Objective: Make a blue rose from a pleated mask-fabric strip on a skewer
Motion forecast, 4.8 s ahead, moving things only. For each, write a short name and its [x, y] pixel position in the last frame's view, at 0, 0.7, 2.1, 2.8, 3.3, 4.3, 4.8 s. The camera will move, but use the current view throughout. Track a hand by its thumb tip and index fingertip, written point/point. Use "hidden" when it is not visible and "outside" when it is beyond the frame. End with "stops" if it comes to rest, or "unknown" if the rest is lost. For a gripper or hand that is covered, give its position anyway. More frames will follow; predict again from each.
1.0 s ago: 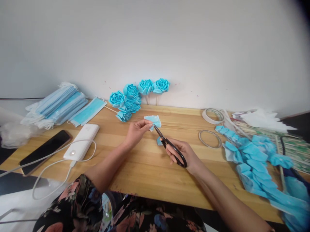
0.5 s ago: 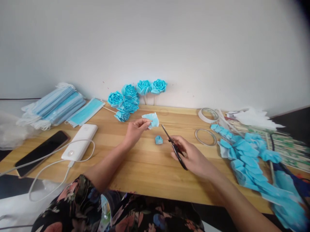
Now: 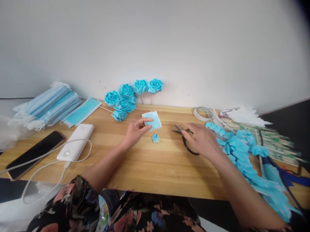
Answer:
black scissors: [186, 137] [193, 137] stops
blue and white mask-fabric square: [152, 121] [160, 118] [155, 127] [158, 124] [158, 124] [158, 128] [154, 127]
left hand: [152, 127]/[152, 122] [149, 122]/[148, 113] [151, 121]/[148, 130] [154, 129]/[153, 122] [157, 129]/[157, 125] [153, 126]/[151, 126] [149, 123]/[146, 125]
right hand: [183, 132]/[180, 127] [165, 121]/[164, 123] [161, 125]/[161, 130] [164, 123]/[162, 126] [162, 126]/[159, 125] [159, 129]/[159, 116] [161, 126]/[161, 116]

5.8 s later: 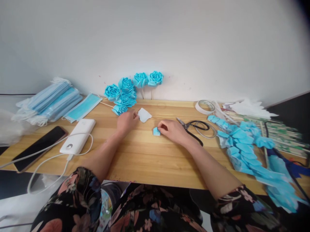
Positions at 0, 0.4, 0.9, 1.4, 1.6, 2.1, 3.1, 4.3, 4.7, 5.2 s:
small folded blue petal: [156, 131] [159, 124] [158, 121] [159, 123] [159, 121] [158, 123] [158, 120] [159, 123] [158, 124] [157, 120]
left hand: [138, 116]/[137, 118] [149, 116]/[151, 115] [157, 125]/[152, 127] [159, 126]/[155, 128] [156, 120]/[155, 128] [158, 126]/[152, 129] [158, 124]/[152, 128] [158, 121]/[153, 127] [159, 127]/[153, 128] [156, 123]/[151, 125]
right hand: [160, 128]/[159, 130] [160, 121]/[160, 118] [166, 115]/[162, 113] [162, 120]/[161, 114] [163, 119]/[161, 113] [162, 120]/[158, 114] [162, 120]/[162, 121] [161, 120]/[161, 123] [161, 121]/[161, 124] [166, 115]/[161, 120]

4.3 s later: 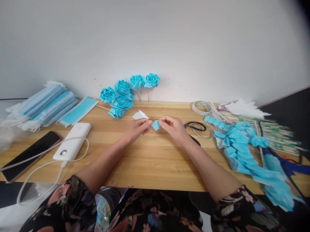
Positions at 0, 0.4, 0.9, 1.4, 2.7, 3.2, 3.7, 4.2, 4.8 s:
black scissors: [193, 128] [193, 128] [193, 128] [193, 128] [193, 128] [193, 128] [193, 128] [190, 129] [290, 101]
small folded blue petal: [156, 125] [155, 126] [154, 122] [156, 123] [152, 133] stops
left hand: [154, 123]/[150, 129] [156, 129]/[150, 131] [153, 126]/[148, 127] [152, 122]/[150, 127] [145, 113]/[149, 121] [145, 115]/[148, 123] [145, 116]/[147, 122] [147, 120]/[148, 126] [195, 136]/[196, 139]
right hand: [158, 122]/[158, 126] [157, 123]/[158, 126] [163, 117]/[157, 122] [160, 123]/[160, 125] [158, 128]/[153, 129] [160, 124]/[154, 120] [206, 114]/[202, 112] [188, 132]/[182, 123] [251, 107]/[240, 100]

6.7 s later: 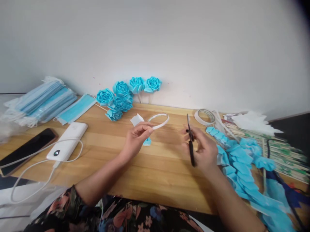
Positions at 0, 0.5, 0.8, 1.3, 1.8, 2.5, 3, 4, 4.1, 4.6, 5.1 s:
black scissors: [191, 142] [175, 148] [173, 148] [169, 148] [168, 149] [176, 141] [187, 136] stops
small folded blue petal: [147, 142] [147, 142] [147, 142] [147, 142] [147, 142] [147, 142] [147, 142] [147, 142] [147, 142] [152, 138] [157, 139]
thin tape roll: [158, 121] [159, 121] [162, 123] [161, 122] [158, 121] [144, 122] [159, 132] [167, 136] stops
small white piece of tape: hidden hidden hidden hidden hidden [151, 128] [158, 137] [166, 136] [164, 136] [159, 126] [160, 123]
left hand: [153, 130]/[153, 134] [152, 127]/[150, 131] [154, 129]/[151, 134] [153, 129]/[150, 134] [153, 128]/[149, 134] [151, 128]/[148, 134] [156, 137]/[153, 142] [145, 128]/[142, 135] [144, 133]/[142, 137] [148, 136]/[148, 137] [156, 133]/[155, 131]
right hand: [178, 142]/[179, 128] [168, 149]/[159, 145] [166, 147]/[157, 144] [163, 147]/[155, 144] [161, 148]/[154, 145] [170, 143]/[170, 130] [166, 140]/[160, 135] [170, 137]/[168, 140] [169, 138]/[165, 139] [163, 138]/[158, 128] [161, 138]/[159, 126]

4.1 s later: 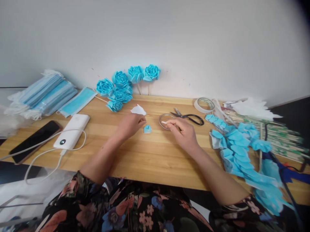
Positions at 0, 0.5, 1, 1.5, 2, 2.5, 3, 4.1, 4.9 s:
small folded blue petal: [147, 130] [152, 126] [157, 125] [157, 126] [156, 124] [156, 123] [158, 128] [162, 126] [159, 123]
small white piece of tape: [164, 122] [159, 113] [160, 111] [165, 113] [160, 128] [157, 128] [161, 115] [168, 111] [171, 107]
left hand: [145, 121]/[144, 126] [149, 125]/[149, 126] [156, 120]/[155, 119] [158, 124]/[154, 128] [157, 122]/[155, 124] [159, 123]/[155, 123] [161, 127]/[158, 124] [163, 133]/[157, 134] [160, 129]/[155, 131]
right hand: [169, 123]/[165, 125] [163, 125]/[158, 116] [161, 125]/[159, 114] [167, 122]/[164, 117] [163, 128]/[163, 131] [161, 128]/[160, 132] [163, 126]/[162, 119] [165, 123]/[166, 114] [170, 121]/[169, 114]

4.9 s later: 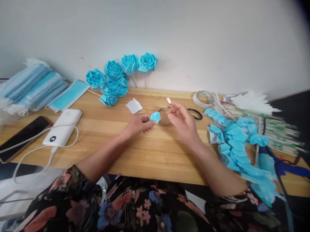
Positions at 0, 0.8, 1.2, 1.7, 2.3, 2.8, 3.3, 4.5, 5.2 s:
small folded blue petal: [155, 117] [155, 116] [156, 117] [155, 116] [155, 114] [157, 117] [162, 120] [155, 121] [156, 120]
small white piece of tape: [169, 101] [156, 120] [157, 120] [157, 120] [167, 110] [163, 103] [164, 103] [159, 105] [162, 102]
left hand: [157, 124]/[151, 126] [158, 123]/[152, 125] [160, 126]/[153, 126] [157, 120]/[153, 127] [156, 117]/[154, 126] [157, 120]/[155, 127] [161, 125]/[161, 125] [155, 119]/[152, 126] [154, 114]/[151, 123]
right hand: [167, 115]/[166, 108] [158, 122]/[158, 125] [159, 121]/[159, 125] [162, 121]/[159, 126] [172, 113]/[168, 113] [161, 120]/[163, 106] [165, 122]/[163, 106] [161, 123]/[159, 106] [159, 123]/[161, 106]

